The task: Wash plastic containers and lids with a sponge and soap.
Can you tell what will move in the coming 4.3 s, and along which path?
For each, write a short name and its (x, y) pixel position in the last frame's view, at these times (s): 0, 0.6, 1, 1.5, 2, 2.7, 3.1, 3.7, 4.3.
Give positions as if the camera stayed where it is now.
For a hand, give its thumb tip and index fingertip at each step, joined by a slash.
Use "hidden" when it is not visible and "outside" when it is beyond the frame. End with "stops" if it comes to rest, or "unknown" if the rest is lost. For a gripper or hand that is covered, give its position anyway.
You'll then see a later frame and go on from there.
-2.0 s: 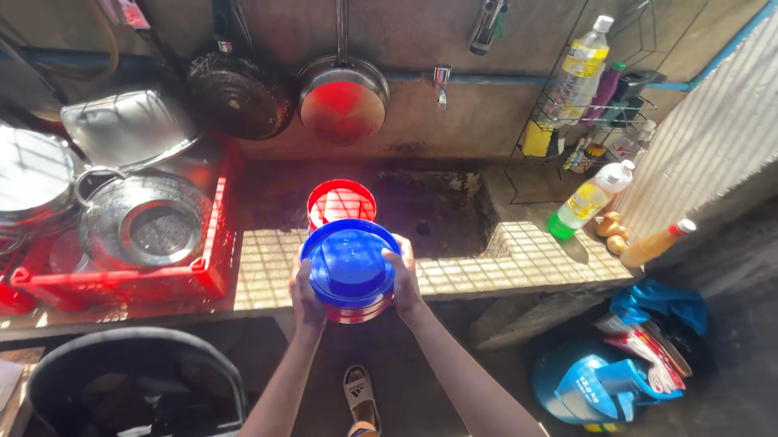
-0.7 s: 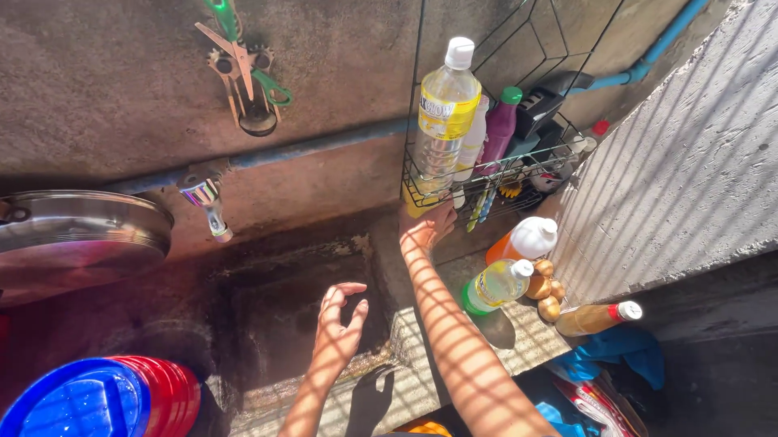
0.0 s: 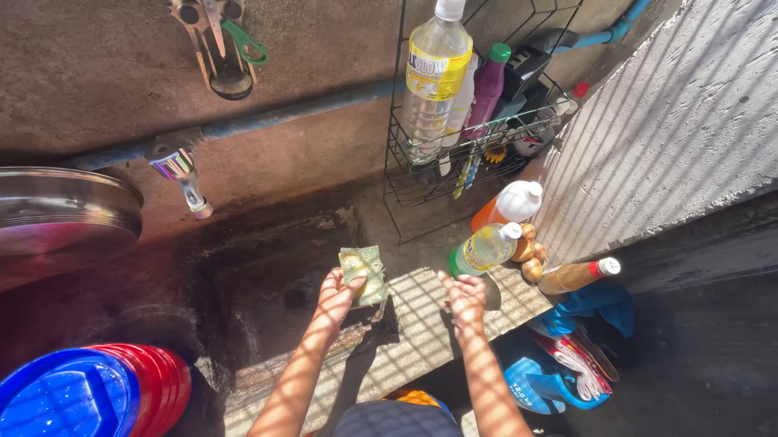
blue plastic lid: (63, 398) (63, 398) (63, 398) (63, 398) (63, 398) (63, 398) (63, 398) (69, 409) (37, 417)
yellow-green sponge: (363, 274) (321, 271) (301, 273) (314, 273) (329, 267) (318, 269) (292, 281) (234, 306) (268, 298)
green dish soap bottle: (484, 250) (402, 262) (392, 277) (404, 266) (428, 265) (456, 259) (463, 256) stops
left hand: (364, 275)/(357, 266) (319, 268)/(319, 265) (301, 268)/(300, 263) (315, 268)/(315, 263) (328, 266)/(322, 258) (311, 261)/(315, 257) (282, 273)/(288, 275) (92, 355)/(40, 337) outside
right hand: (441, 270)/(458, 271) (399, 272)/(408, 230) (387, 297)/(361, 239) (401, 285)/(374, 233) (421, 284)/(402, 233) (445, 264)/(468, 229) (422, 279)/(419, 278) (238, 260)/(240, 277) (260, 254)/(277, 269)

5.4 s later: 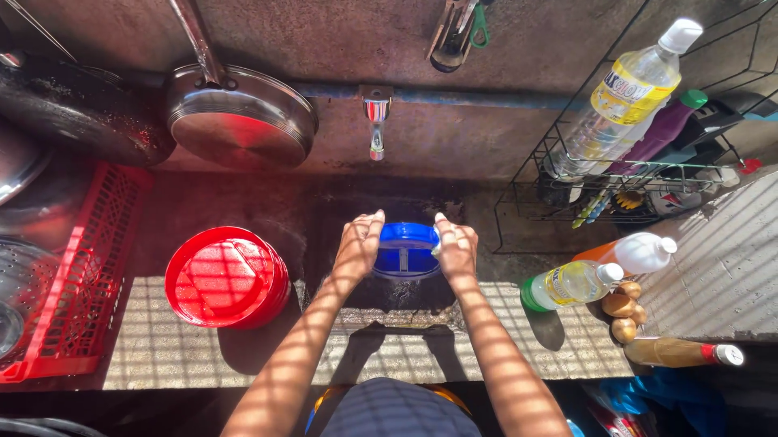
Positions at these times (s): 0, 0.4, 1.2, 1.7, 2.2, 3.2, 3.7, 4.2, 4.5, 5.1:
blue plastic lid: (405, 251) (411, 248) (404, 243) (393, 266) (361, 267) (398, 231) (399, 234) (406, 250) (405, 233) (413, 240)
yellow-green sponge: (436, 243) (421, 239) (438, 234) (393, 219) (388, 242) (425, 258) (409, 216) (405, 221) (412, 263) (408, 254)
left hand: (380, 215)/(377, 235) (412, 201)/(407, 227) (354, 223)/(364, 253) (364, 219)/(369, 228) (383, 214)/(373, 222) (356, 212)/(374, 215) (388, 252)/(390, 210) (386, 258)/(402, 204) (401, 276)/(399, 209) (402, 285)/(417, 243)
right hand: (440, 217)/(438, 237) (426, 210)/(421, 236) (455, 213)/(456, 219) (393, 222)/(390, 209) (387, 221)/(380, 219) (436, 243)/(430, 254) (415, 225)/(419, 199) (402, 244)/(395, 228) (422, 235)/(412, 235) (436, 234)/(428, 229)

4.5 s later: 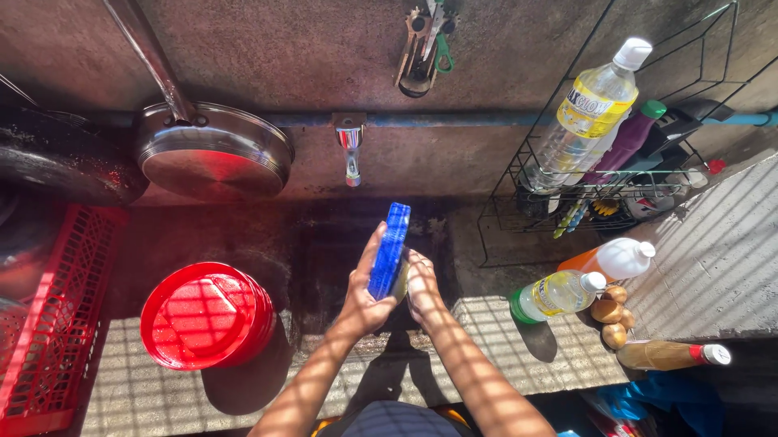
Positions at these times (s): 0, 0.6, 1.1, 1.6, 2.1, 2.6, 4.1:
blue plastic lid: (389, 251) (399, 257) (389, 265) (374, 257) (373, 277) (386, 275) (374, 241)
yellow-green sponge: (401, 279) (396, 271) (391, 262) (402, 277) (405, 281) (425, 277) (384, 257)
left hand: (389, 295)/(382, 227) (392, 302)/(404, 259) (362, 271)/(369, 260) (350, 268)/(349, 260) (354, 265)/(357, 269) (353, 243)/(355, 262) (354, 239)/(360, 249)
right hand: (409, 250)/(399, 251) (423, 248)/(415, 244) (386, 307)/(373, 294) (399, 281)/(396, 270) (408, 260)/(406, 277) (436, 234)/(421, 262) (381, 273)/(379, 252)

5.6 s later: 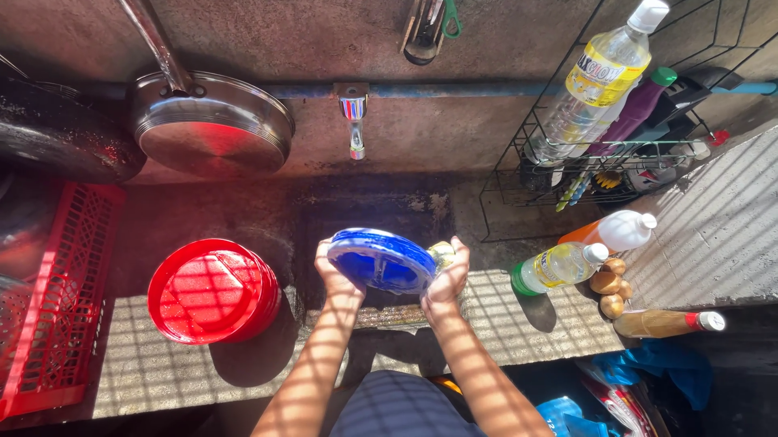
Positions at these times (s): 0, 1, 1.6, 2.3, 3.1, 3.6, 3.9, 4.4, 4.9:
blue plastic lid: (382, 260) (399, 249) (318, 303) (166, 322) (189, 318) (335, 287) (361, 297) (334, 303) (328, 277)
yellow-green sponge: (441, 255) (404, 222) (392, 240) (310, 298) (316, 290) (421, 287) (433, 305) (439, 268) (315, 244)
stack of red plastic containers: (229, 301) (229, 301) (229, 301) (234, 298) (233, 287) (360, 259) (380, 270) (350, 275) (350, 275)
red plastic lid: (205, 290) (205, 290) (205, 290) (225, 287) (220, 275) (349, 245) (367, 249) (329, 253) (329, 253)
left hand: (334, 238)/(350, 239) (380, 258)/(386, 200) (288, 313)/(292, 313) (153, 336)/(163, 315) (176, 312)/(188, 302) (308, 267)/(318, 269) (335, 280)/(343, 281) (307, 318)/(307, 303) (311, 281)/(317, 252)
right hand: (464, 242)/(442, 249) (402, 249)/(395, 218) (403, 214)/(387, 212) (295, 259)/(291, 276) (300, 254)/(294, 278) (412, 246)/(401, 267) (427, 262)/(415, 277) (439, 245)/(438, 241) (328, 272)/(314, 251)

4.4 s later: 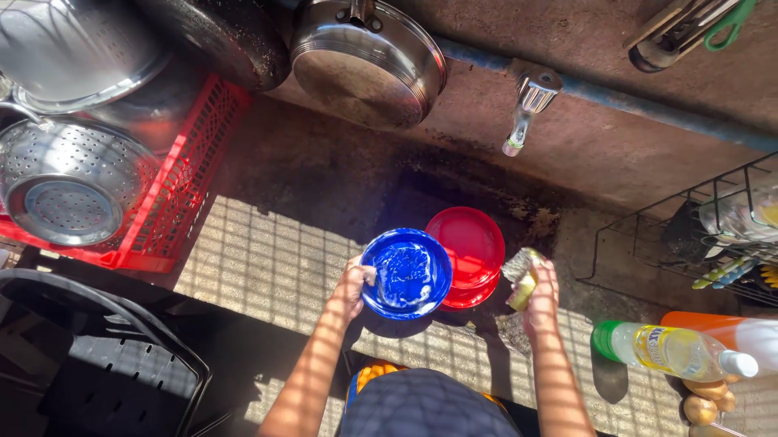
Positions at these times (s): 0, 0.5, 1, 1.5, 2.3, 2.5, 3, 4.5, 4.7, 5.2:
blue plastic lid: (405, 273) (416, 254) (406, 241) (411, 240) (351, 244) (350, 230) (320, 208) (324, 222) stops
yellow-green sponge: (523, 284) (424, 218) (429, 209) (396, 233) (343, 272) (376, 248) (523, 273) (491, 257) (503, 251) (506, 251)
red plastic lid: (464, 246) (464, 246) (464, 246) (464, 246) (464, 246) (464, 246) (464, 246) (498, 268) (506, 251) (487, 222)
left hand: (375, 276)/(380, 262) (400, 249)/(415, 222) (398, 250)/(402, 210) (396, 290)/(423, 256) (323, 234)/(341, 228) (317, 224)/(329, 216) (302, 221)/(279, 218) (489, 217)/(473, 233) (476, 181)/(469, 212) (412, 204)/(435, 202)
right hand: (535, 261)/(532, 256) (426, 251)/(420, 224) (424, 218)/(426, 198) (411, 243)/(396, 245) (366, 292)/(355, 286) (386, 272)/(378, 266) (555, 271)/(534, 252) (511, 226)/(501, 246) (506, 228)/(510, 228) (521, 244)/(523, 247)

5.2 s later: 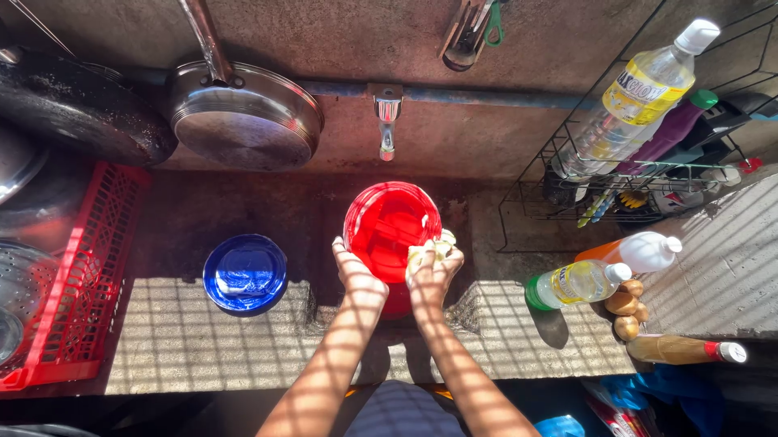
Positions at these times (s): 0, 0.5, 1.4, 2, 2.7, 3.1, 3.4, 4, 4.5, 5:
yellow-green sponge: (429, 252) (387, 238) (455, 258) (416, 261) (383, 236) (383, 242) (383, 247) (384, 258) (394, 233) (384, 259)
red plastic lid: (391, 231) (388, 267) (396, 242) (390, 236) (373, 268) (392, 261) (392, 254) (379, 258) (368, 251) (369, 245)
left hand: (333, 237)/(354, 229) (370, 230)/(379, 237) (331, 234)/(346, 231) (372, 206)/(366, 199) (345, 267)/(354, 254) (383, 316)/(412, 254) (389, 305)/(386, 226) (344, 256)/(344, 253) (350, 274)/(346, 242) (351, 238)/(356, 237)
right hand: (438, 242)/(442, 244) (391, 251)/(389, 229) (473, 234)/(448, 221) (415, 229)/(403, 218) (382, 253)/(381, 231) (396, 250)/(378, 255) (402, 231)/(388, 231) (389, 306)/(374, 297) (397, 236)/(399, 220) (377, 260)/(381, 253)

